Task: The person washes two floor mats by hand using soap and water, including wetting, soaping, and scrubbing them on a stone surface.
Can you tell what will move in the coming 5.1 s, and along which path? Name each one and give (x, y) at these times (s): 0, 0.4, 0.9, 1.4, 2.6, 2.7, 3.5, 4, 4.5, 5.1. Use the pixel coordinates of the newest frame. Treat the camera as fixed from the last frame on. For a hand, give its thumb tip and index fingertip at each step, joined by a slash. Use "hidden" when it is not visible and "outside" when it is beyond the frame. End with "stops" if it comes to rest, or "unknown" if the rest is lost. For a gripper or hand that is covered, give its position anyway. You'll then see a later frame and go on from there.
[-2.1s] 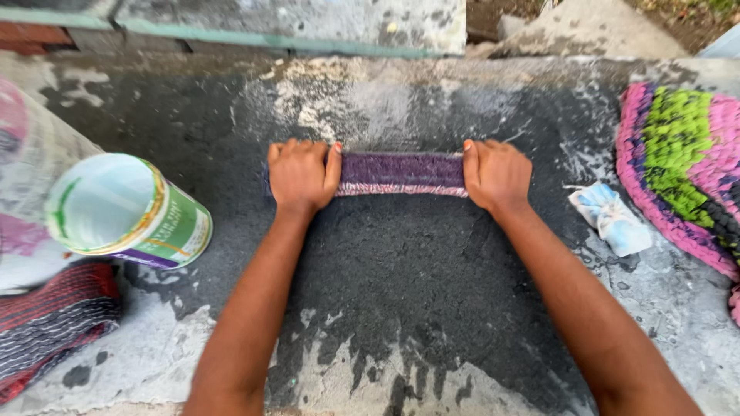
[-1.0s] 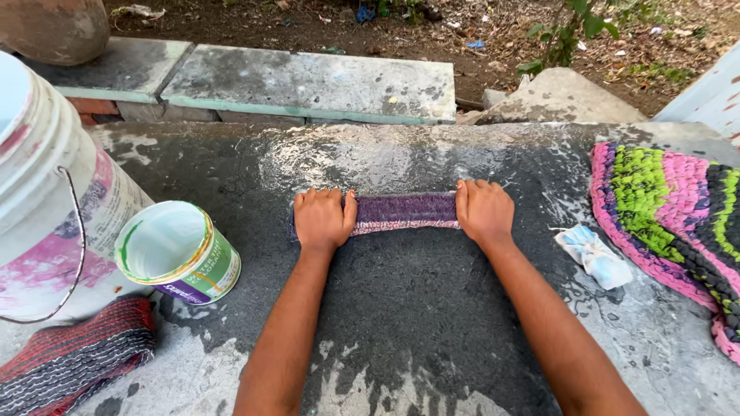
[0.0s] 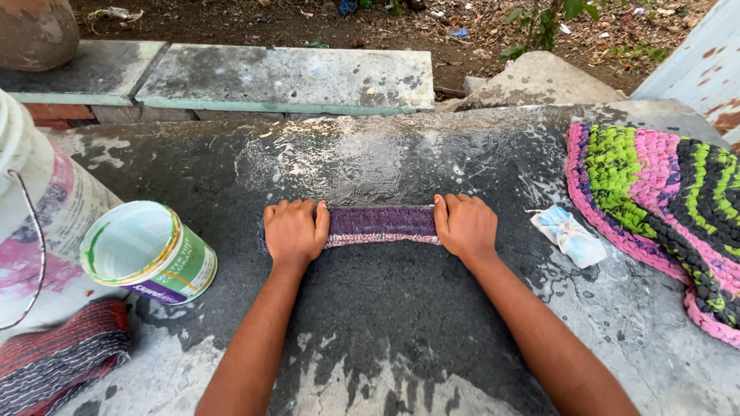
purple and pink speckled mat: (380, 224) (378, 213) (377, 208) (377, 207) (370, 196) (371, 200) (372, 216) (372, 217) (367, 241) (362, 217)
left hand: (323, 204)/(311, 218) (321, 197)/(310, 211) (318, 191)/(309, 206) (319, 190)/(309, 205) (316, 181)/(305, 191) (316, 185)/(305, 193) (315, 203)/(300, 213) (313, 193)/(303, 210) (311, 233)/(296, 234) (303, 201)/(293, 216)
right hand: (439, 199)/(450, 213) (434, 184)/(445, 198) (434, 179)/(443, 194) (433, 179)/(443, 194) (426, 168)/(435, 178) (427, 172)/(436, 181) (430, 196)/(439, 196) (432, 187)/(445, 198) (418, 233)/(416, 203) (412, 191)/(423, 194)

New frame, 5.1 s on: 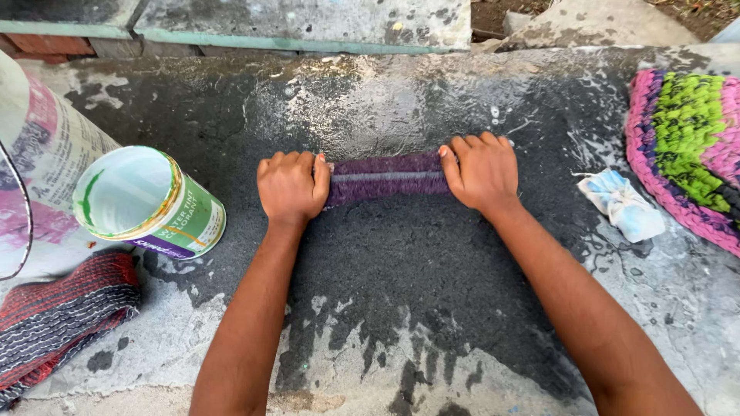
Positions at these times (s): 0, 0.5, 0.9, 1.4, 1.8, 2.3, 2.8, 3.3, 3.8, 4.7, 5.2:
purple and pink speckled mat: (386, 178) (376, 152) (380, 149) (382, 177) (382, 194) (378, 200) (379, 214) (375, 200) (375, 179) (383, 240) (386, 217)
left hand: (322, 157)/(311, 173) (318, 129)/(306, 147) (319, 128)/(308, 144) (323, 180)/(302, 172) (309, 192)/(291, 193) (298, 176)/(286, 185) (306, 199)/(301, 202) (300, 182)/(294, 195) (303, 158)/(300, 169) (279, 228)/(272, 226) (327, 199)/(314, 208)
right hand: (444, 151)/(455, 154) (432, 123)/(446, 135) (432, 121)/(449, 131) (440, 171)/(453, 155) (455, 180)/(466, 165) (448, 177)/(454, 169) (450, 190)/(452, 184) (447, 171)/(452, 173) (446, 151)/(452, 155) (482, 217)/(488, 218) (441, 186)/(455, 192)

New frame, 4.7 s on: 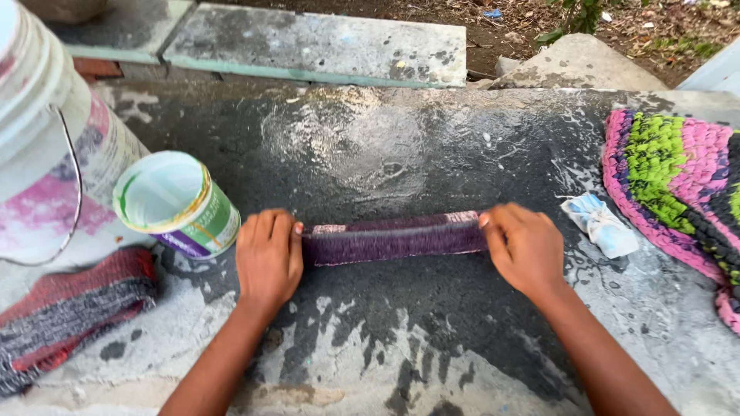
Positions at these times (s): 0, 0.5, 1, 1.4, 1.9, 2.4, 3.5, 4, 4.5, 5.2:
purple and pink speckled mat: (393, 239) (396, 220) (391, 168) (391, 175) (397, 204) (392, 215) (376, 180) (399, 187) (382, 190) (384, 207)
left hand: (300, 224)/(294, 223) (343, 202)/(330, 210) (341, 146)/(331, 160) (343, 156)/(331, 164) (345, 228)/(321, 183) (342, 238)/(320, 199) (350, 185)/(352, 153) (370, 194)/(377, 159) (360, 185)/(348, 148) (373, 200)/(362, 145)
right hand: (483, 221)/(488, 223) (446, 193)/(458, 200) (439, 143)/(449, 155) (438, 155)/(447, 157) (442, 229)/(455, 176) (444, 238)/(460, 199) (385, 223)/(398, 184) (421, 243)/(413, 198) (391, 239)/(387, 199) (405, 252)/(401, 205)

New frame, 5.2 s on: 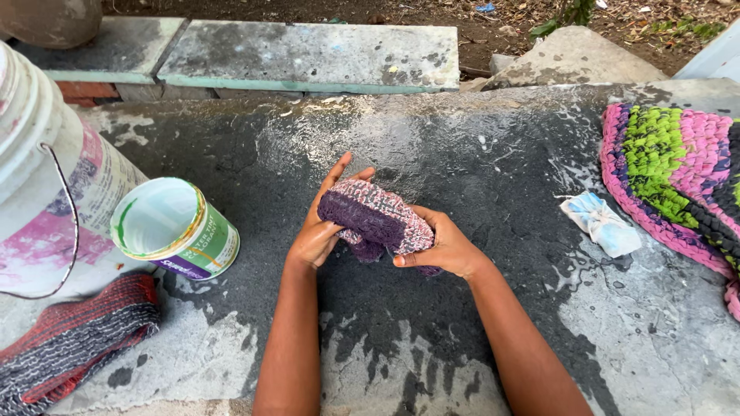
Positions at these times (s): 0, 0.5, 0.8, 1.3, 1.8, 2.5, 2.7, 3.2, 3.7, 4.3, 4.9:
purple and pink speckled mat: (372, 218) (397, 181) (400, 182) (394, 177) (396, 180) (398, 169) (420, 173) (453, 176) (403, 212) (374, 179) (355, 144)
left hand: (359, 214)/(347, 155) (383, 229)/(364, 171) (369, 218)/(370, 179) (375, 200)/(388, 202) (399, 199)/(383, 182) (389, 187)/(373, 180) (404, 202)/(383, 175) (440, 251)/(443, 222) (415, 283)/(435, 253) (323, 173)/(410, 173) (324, 196)/(288, 149)
right hand: (397, 264)/(391, 214) (432, 226)/(411, 198) (438, 230)/(412, 205) (415, 211)/(408, 209) (406, 207)/(409, 188) (414, 202)/(426, 171) (444, 215)/(460, 179) (522, 119)/(522, 94) (413, 140)/(415, 129) (401, 178)/(412, 165) (389, 188)/(420, 160)

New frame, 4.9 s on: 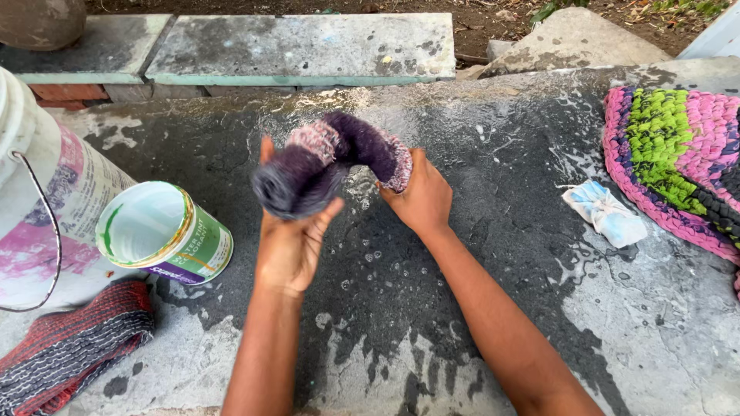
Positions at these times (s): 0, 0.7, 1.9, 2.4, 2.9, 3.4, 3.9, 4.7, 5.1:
purple and pink speckled mat: (341, 144) (363, 123) (437, 189) (399, 221) (437, 155) (393, 183) (383, 190) (368, 156) (75, 151)
left hand: (309, 199)/(272, 152) (372, 123)/(315, 96) (404, 213)/(424, 241) (419, 208)/(439, 232) (355, 192)/(367, 203) (321, 212)/(299, 197) (312, 224)/(275, 196) (236, 242)/(184, 207) outside
right hand: (380, 187)/(409, 158) (381, 194)/(402, 155) (482, 84)/(490, 129) (372, 124)/(393, 138) (449, 99)/(488, 88) (424, 193)/(447, 161) (413, 202)/(440, 160) (388, 178)/(418, 127) outside

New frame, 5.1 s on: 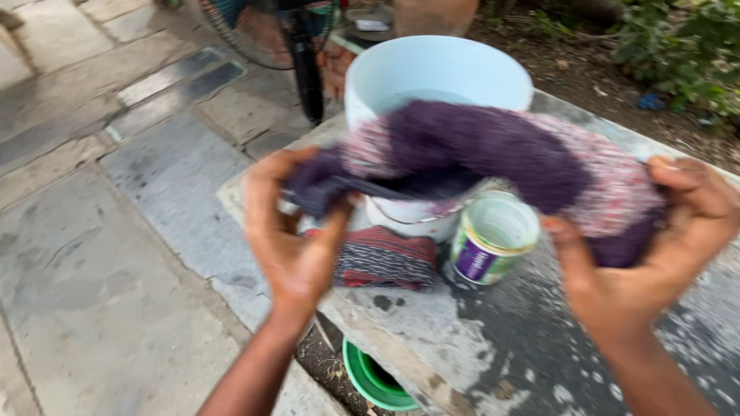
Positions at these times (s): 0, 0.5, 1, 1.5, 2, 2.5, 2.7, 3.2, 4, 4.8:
purple and pink speckled mat: (480, 153) (306, 206) (300, 202) (300, 202) (300, 202) (300, 202) (300, 202) hidden hidden hidden
red and black striped mat: (376, 259) (376, 259) (344, 260) (353, 260) (527, 300) (697, 375) (680, 363) (682, 363) (676, 357) (676, 355)
left hand: (355, 198)/(307, 155) (249, 223)/(246, 184) (313, 237)/(306, 212) (304, 252)/(322, 213) (489, 284)/(552, 233) (717, 389)/outside outside (728, 364)/(716, 327) (689, 327)/(677, 308) (660, 300)/(653, 292)
right hand: (549, 217)/(665, 182) (369, 220)/(346, 206) (363, 280)/(363, 232) (395, 301)/(395, 236) (587, 375)/(619, 292) outside (739, 397)/outside outside outside outside

